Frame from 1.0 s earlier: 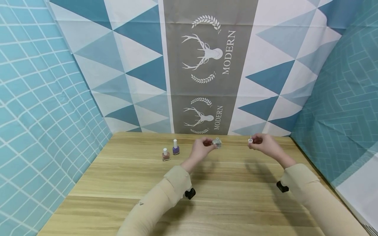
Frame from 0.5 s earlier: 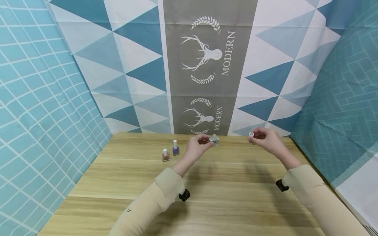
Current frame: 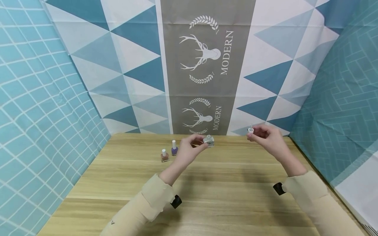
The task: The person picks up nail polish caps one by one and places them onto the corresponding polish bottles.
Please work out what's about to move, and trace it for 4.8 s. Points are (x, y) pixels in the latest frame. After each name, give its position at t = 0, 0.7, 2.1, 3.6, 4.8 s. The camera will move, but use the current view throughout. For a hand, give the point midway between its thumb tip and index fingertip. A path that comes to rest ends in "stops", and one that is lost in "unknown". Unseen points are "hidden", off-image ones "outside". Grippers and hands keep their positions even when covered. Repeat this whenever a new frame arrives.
silver glitter nail polish bottle: (209, 141) (204, 152) (210, 176) (212, 180) (217, 179)
white nail polish brush cap: (250, 131) (241, 140) (230, 161) (226, 166) (223, 168)
left hand: (204, 142) (199, 154) (205, 179) (208, 180) (213, 179)
right hand: (246, 134) (239, 143) (225, 164) (221, 170) (218, 172)

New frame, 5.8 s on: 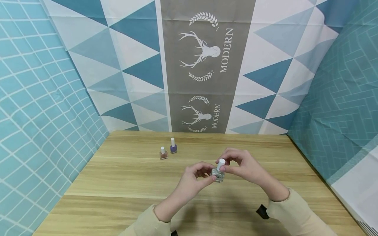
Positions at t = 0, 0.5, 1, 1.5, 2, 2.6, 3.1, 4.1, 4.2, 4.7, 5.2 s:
right hand: (216, 167) (217, 167) (216, 165) (216, 159) (218, 161) (218, 162) (217, 158) (217, 162) (217, 162) (218, 163) (216, 159)

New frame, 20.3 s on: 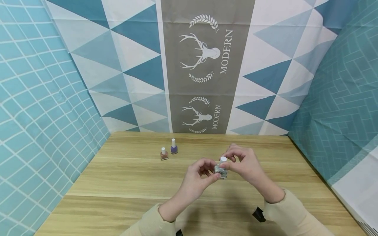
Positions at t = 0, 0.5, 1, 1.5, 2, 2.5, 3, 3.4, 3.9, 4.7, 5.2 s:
silver glitter nail polish bottle: (221, 171) (221, 171) (222, 175) (222, 176) (221, 174) (220, 173) (210, 166) (197, 158) (187, 154) (182, 154) (181, 156)
white nail polish brush cap: (223, 161) (222, 161) (224, 164) (223, 164) (222, 164) (221, 164) (211, 157) (196, 150) (186, 147) (181, 148) (180, 150)
left hand: (217, 172) (216, 170) (218, 171) (217, 171) (217, 172) (215, 171) (205, 164) (192, 159) (182, 154) (176, 155) (175, 157)
right hand: (218, 164) (217, 160) (218, 165) (218, 166) (217, 166) (215, 166) (220, 155) (230, 150) (235, 152) (235, 158) (234, 161)

